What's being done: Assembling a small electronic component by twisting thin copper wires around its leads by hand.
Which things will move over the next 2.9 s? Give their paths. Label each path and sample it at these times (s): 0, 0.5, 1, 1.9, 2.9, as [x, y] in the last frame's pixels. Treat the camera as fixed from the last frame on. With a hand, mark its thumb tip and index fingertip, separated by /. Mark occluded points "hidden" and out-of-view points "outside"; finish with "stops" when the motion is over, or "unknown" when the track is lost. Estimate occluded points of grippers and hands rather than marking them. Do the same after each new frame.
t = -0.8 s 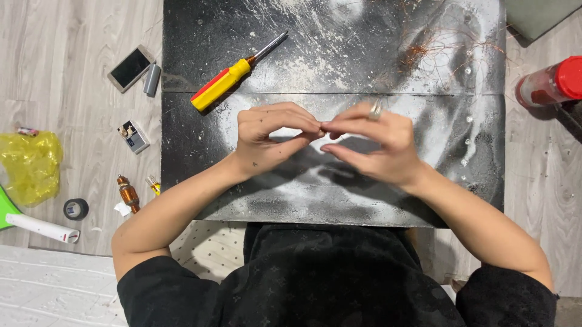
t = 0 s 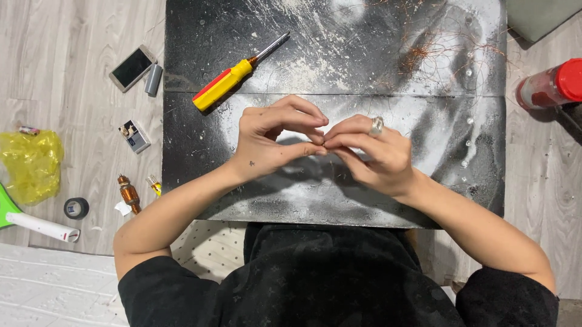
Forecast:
small copper wire coil component: [324, 145] [320, 146] [320, 145] [321, 144] [317, 131]
left hand: [328, 149]/[326, 125] [327, 149]/[332, 114] [317, 133]/[337, 125] [328, 150]/[325, 100] [321, 138]/[310, 94]
right hand: [329, 143]/[325, 146] [327, 143]/[328, 142] [326, 143]/[323, 138] [326, 146]/[330, 133] [314, 154]/[312, 159]

